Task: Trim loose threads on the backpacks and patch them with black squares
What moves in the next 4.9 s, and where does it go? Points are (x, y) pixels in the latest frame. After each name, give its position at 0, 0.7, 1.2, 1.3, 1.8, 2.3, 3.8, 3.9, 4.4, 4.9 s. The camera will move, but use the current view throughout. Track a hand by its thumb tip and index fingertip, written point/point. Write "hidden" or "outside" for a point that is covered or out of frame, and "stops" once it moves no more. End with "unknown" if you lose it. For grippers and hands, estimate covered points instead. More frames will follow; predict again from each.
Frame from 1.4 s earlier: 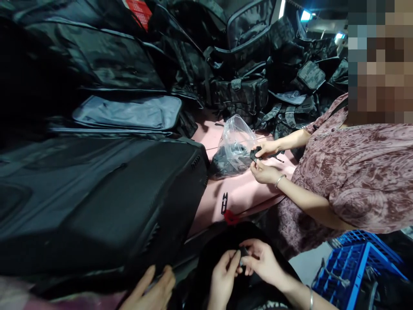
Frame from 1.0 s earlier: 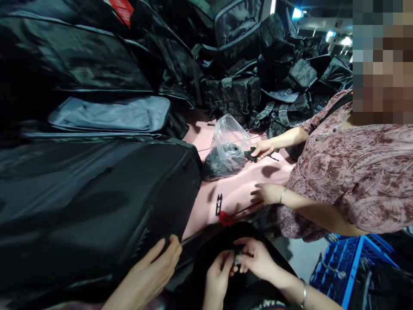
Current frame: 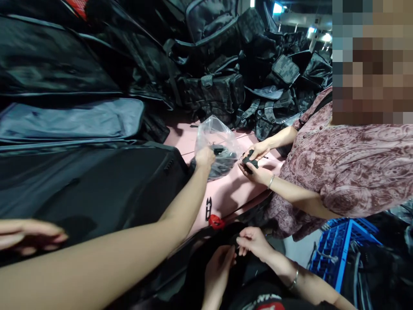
small black square patch: (237, 245) (251, 230) (257, 227) (257, 226) (256, 227) (248, 232) (244, 241) stops
left hand: (236, 246)/(235, 249) (248, 237)/(247, 236) (258, 226)/(257, 223) (258, 226)/(257, 223) (256, 226)/(257, 226) (245, 230)/(241, 230) (241, 240)/(241, 241) stops
right hand: (237, 237)/(241, 238) (254, 219)/(252, 218) (263, 221)/(257, 220) (263, 221)/(257, 221) (263, 222)/(257, 222) (253, 226)/(251, 228) (243, 235)/(244, 237) stops

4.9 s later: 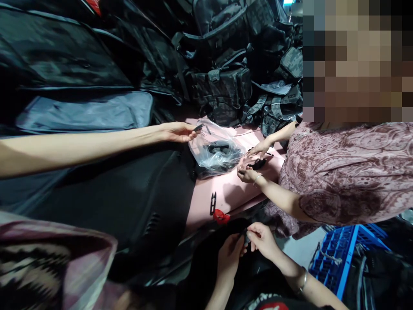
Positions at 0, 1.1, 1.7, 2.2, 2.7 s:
small black square patch: (247, 237) (252, 236) (246, 232) (204, 207) (204, 207)
left hand: (245, 237)/(244, 239) (250, 234)/(247, 245) (243, 233)/(243, 244) (208, 229)/(212, 233) (208, 211)/(208, 206)
right hand: (246, 232)/(247, 234) (251, 230)/(252, 233) (252, 225)/(254, 240) (262, 224)/(262, 239) (235, 220)/(236, 233)

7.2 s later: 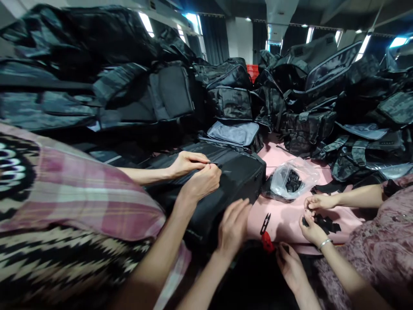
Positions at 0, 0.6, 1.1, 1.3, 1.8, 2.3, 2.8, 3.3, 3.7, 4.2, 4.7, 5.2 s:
bunch of black square patches: (284, 251) (290, 253) (302, 261) (290, 253) (295, 255) (295, 264) (297, 266) (300, 267) (298, 270) (301, 267) (298, 259) (298, 257)
left hand: (245, 214)/(251, 206) (279, 241)/(280, 241) (285, 232)/(284, 234) (284, 245)/(284, 245) (289, 251)/(288, 252) (292, 260)/(290, 266) (291, 262)/(289, 267) (295, 263)/(291, 275) (292, 261)/(287, 279) (284, 223)/(285, 231) (290, 248)/(292, 253) (293, 254)/(294, 256)
right hand: (281, 249)/(282, 244) (289, 251)/(289, 252) (299, 255)/(298, 257) (292, 245)/(293, 250) (292, 250)/(291, 255) (295, 254)/(294, 267) (293, 261)/(292, 265) (296, 262)/(301, 276) (293, 261)/(294, 270) (301, 259)/(299, 260) (302, 245)/(294, 254) (294, 254)/(296, 260)

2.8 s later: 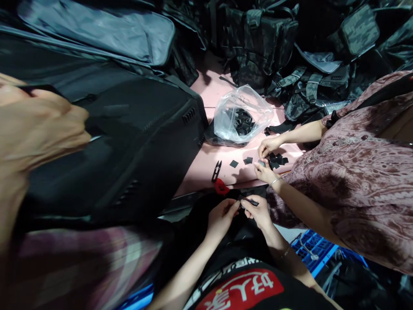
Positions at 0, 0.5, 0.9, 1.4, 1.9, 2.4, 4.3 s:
left hand: (240, 203)/(238, 207) (243, 203)/(240, 212) (241, 202)/(236, 216) (234, 171)/(236, 177) (240, 191)/(243, 193) (241, 197)/(243, 197) (242, 195)/(243, 197)
right hand: (242, 201)/(241, 204) (245, 202)/(250, 210) (242, 202)/(244, 207) (251, 197)/(249, 198) (251, 186)/(244, 194) (243, 196)/(246, 199) unknown

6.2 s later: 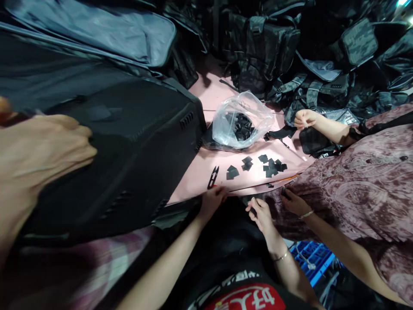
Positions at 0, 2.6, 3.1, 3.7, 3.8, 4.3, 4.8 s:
bunch of black square patches: (253, 209) (234, 226) (241, 227) (240, 237) (239, 233) (244, 231) (247, 231)
left hand: (229, 188)/(229, 192) (211, 214)/(215, 221) (226, 223)/(218, 221) (230, 218)/(228, 224) (221, 216)/(220, 224) (237, 225)/(234, 224) (226, 224)/(222, 223)
right hand: (254, 198)/(250, 205) (231, 227)/(232, 228) (241, 215)/(238, 221) (239, 221)/(235, 227) (242, 223)/(236, 222) (236, 224)/(243, 230) (244, 221)/(243, 223)

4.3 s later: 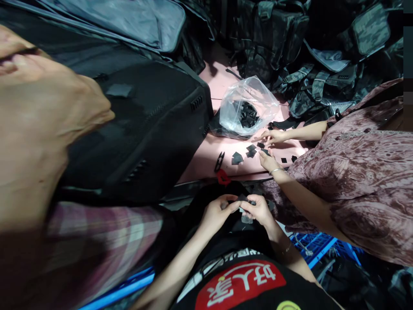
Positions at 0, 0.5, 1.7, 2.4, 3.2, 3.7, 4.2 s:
bunch of black square patches: (246, 209) (249, 209) (245, 210) (233, 203) (232, 201) hidden hidden
left hand: (240, 203)/(237, 203) (230, 201)/(226, 200) (216, 187)/(226, 194) (232, 187)/(237, 187) (231, 188)/(230, 189) (194, 203)/(194, 199) (191, 213)/(195, 208)
right hand: (239, 202)/(245, 209) (246, 200)/(245, 203) (244, 194)/(244, 201) (236, 204)/(230, 204) (234, 203)/(231, 207) unknown

